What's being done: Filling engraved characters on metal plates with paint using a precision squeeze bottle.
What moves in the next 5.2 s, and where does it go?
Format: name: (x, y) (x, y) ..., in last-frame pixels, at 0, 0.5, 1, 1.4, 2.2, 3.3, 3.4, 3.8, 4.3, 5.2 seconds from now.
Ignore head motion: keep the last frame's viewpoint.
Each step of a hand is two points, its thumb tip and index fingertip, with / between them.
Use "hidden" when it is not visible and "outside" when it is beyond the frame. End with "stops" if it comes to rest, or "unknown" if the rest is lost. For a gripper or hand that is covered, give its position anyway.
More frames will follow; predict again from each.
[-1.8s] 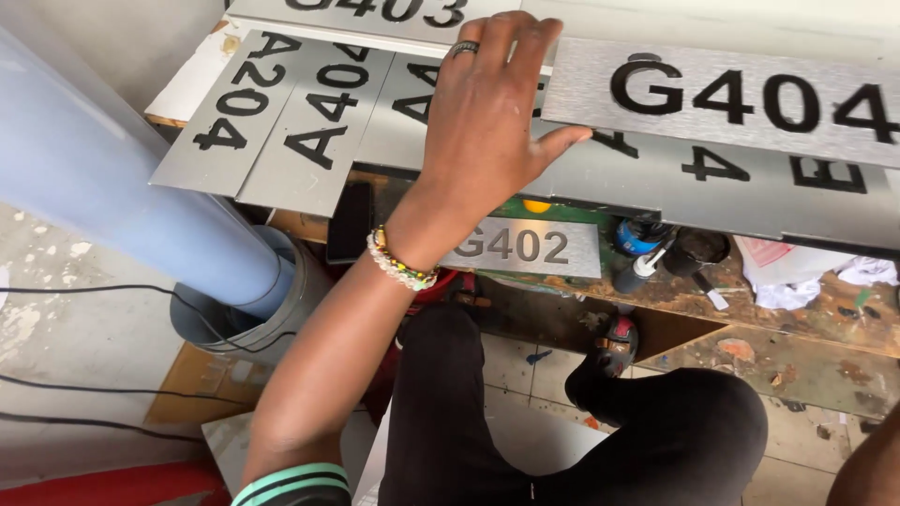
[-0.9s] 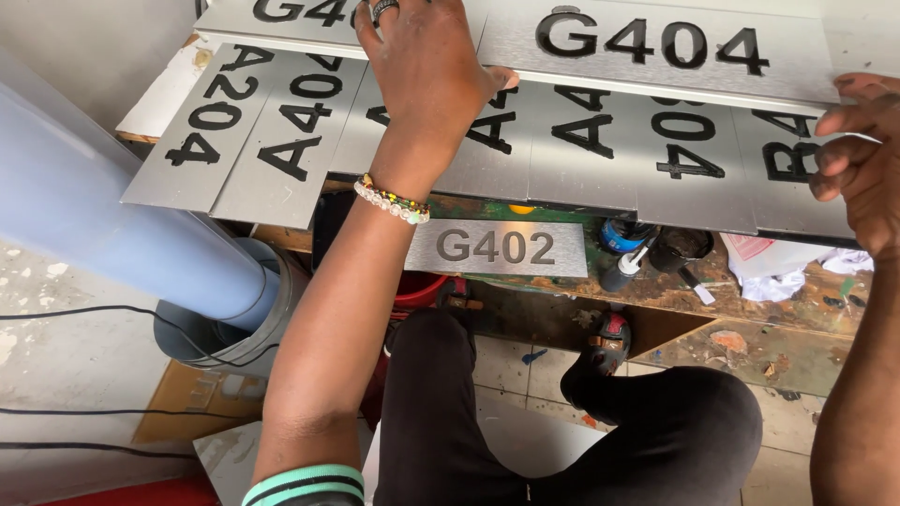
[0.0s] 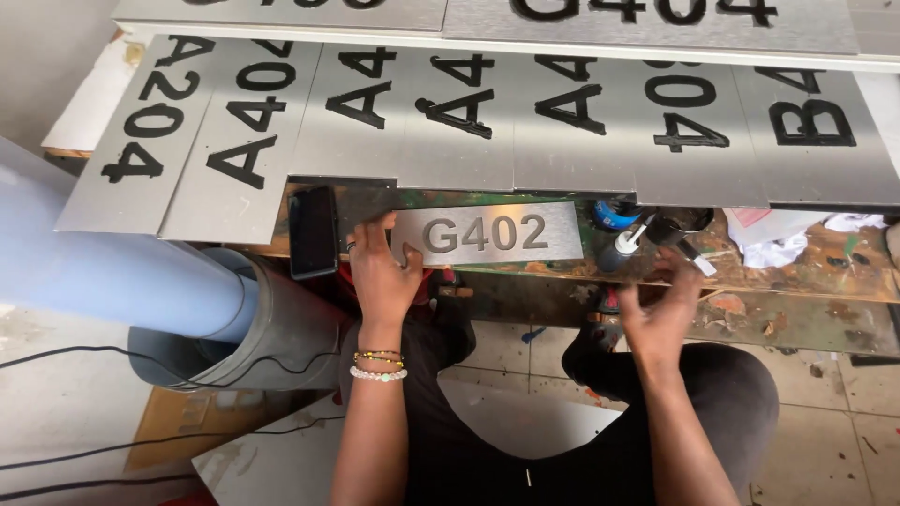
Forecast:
squeeze bottle of black paint with white nozzle: (616, 253) (623, 271) (604, 284) (606, 282) (629, 274) (628, 240) stops
left hand: (403, 250)/(392, 218) (446, 274)/(413, 205) (443, 275)/(412, 207) (439, 275)/(411, 206) (441, 278)/(413, 209) (500, 328)/(502, 293) (616, 343)/(621, 294) outside outside outside
right hand: (631, 281)/(665, 248) (602, 273)/(622, 269) (599, 286)/(600, 267) (604, 284)/(603, 265) (602, 275)/(626, 256) (843, 301)/(832, 301) outside outside outside outside

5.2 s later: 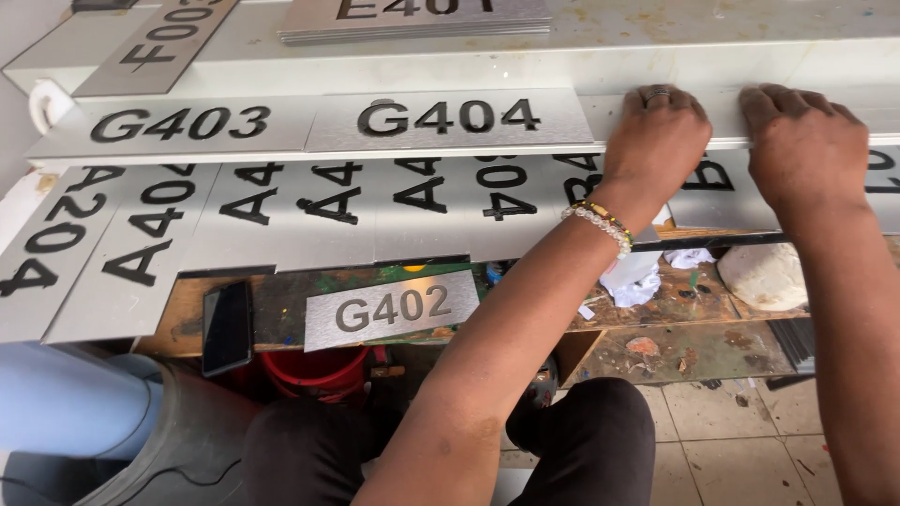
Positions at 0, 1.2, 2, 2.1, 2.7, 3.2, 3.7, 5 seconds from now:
squeeze bottle of black paint with white nozzle: (507, 294) (507, 294) (507, 294) (507, 294) (455, 336) (426, 315) (422, 311) (411, 318)
left hand: (670, 119)/(672, 105) (657, 167)/(683, 118) (310, 317)/(300, 303) (304, 326)/(292, 311) (310, 340)/(294, 329) stops
right hand: (768, 132)/(752, 93) (761, 251)/(757, 256) (491, 303)/(527, 280) (499, 295)/(529, 282) (453, 339)/(462, 321) (425, 318)/(428, 305) (417, 310)/(424, 300) (408, 320)/(416, 307)

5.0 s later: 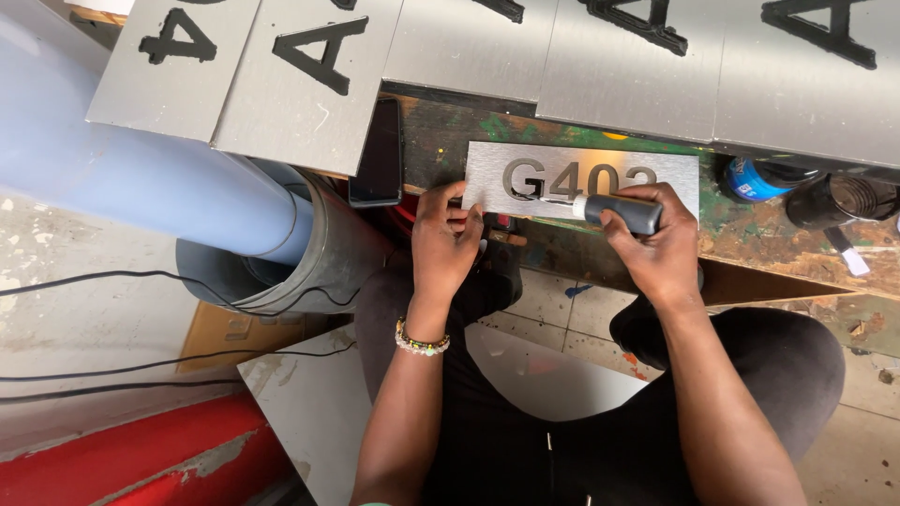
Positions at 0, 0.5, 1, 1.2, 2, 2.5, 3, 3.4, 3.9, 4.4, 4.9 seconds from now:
squeeze bottle of black paint with white nozzle: (616, 212) (601, 196) (610, 188) (619, 190) (619, 195) (608, 190) (591, 200) (599, 222) (634, 218) (661, 218) (673, 217)
right hand: (605, 211)/(621, 196) (586, 197)/(604, 179) (593, 190)/(618, 174) (602, 193)/(627, 179) (604, 195)/(627, 179) (592, 187)/(615, 171) (576, 198)/(597, 179) (583, 221)/(604, 202) (616, 220)/(637, 198) (648, 223)/(661, 201) (662, 223)/(676, 204)

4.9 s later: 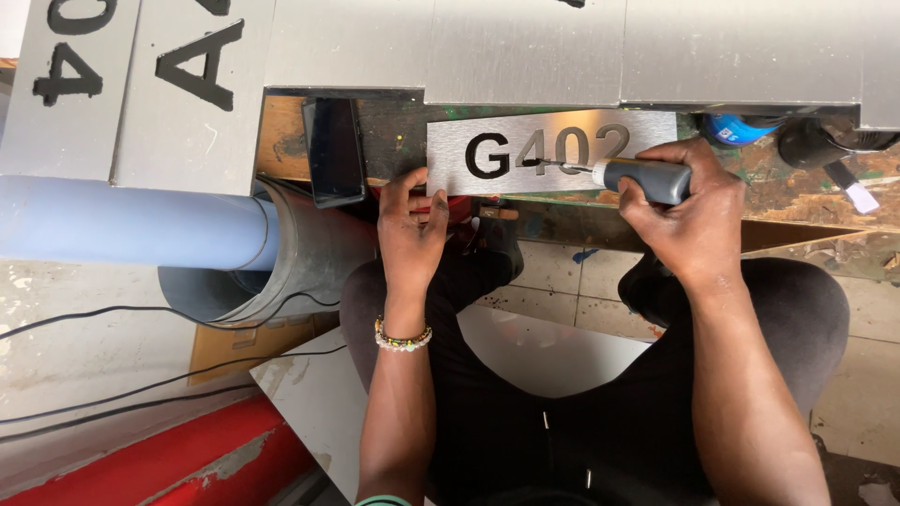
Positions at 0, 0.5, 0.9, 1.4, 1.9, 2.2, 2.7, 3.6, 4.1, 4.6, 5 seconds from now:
squeeze bottle of black paint with white nozzle: (643, 179) (637, 155) (623, 161) (608, 180) (619, 183) (630, 185) (637, 189) (635, 189) (662, 183) (655, 164) (659, 157)
right hand: (632, 185)/(645, 163) (626, 162)/(644, 137) (608, 161)/(630, 140) (593, 181)/(614, 160) (604, 186)/(624, 162) (617, 187)/(635, 162) (626, 196)/(638, 170) (623, 197)/(635, 169) (648, 187)/(664, 162) (640, 170)/(662, 145) (642, 162)/(667, 137)

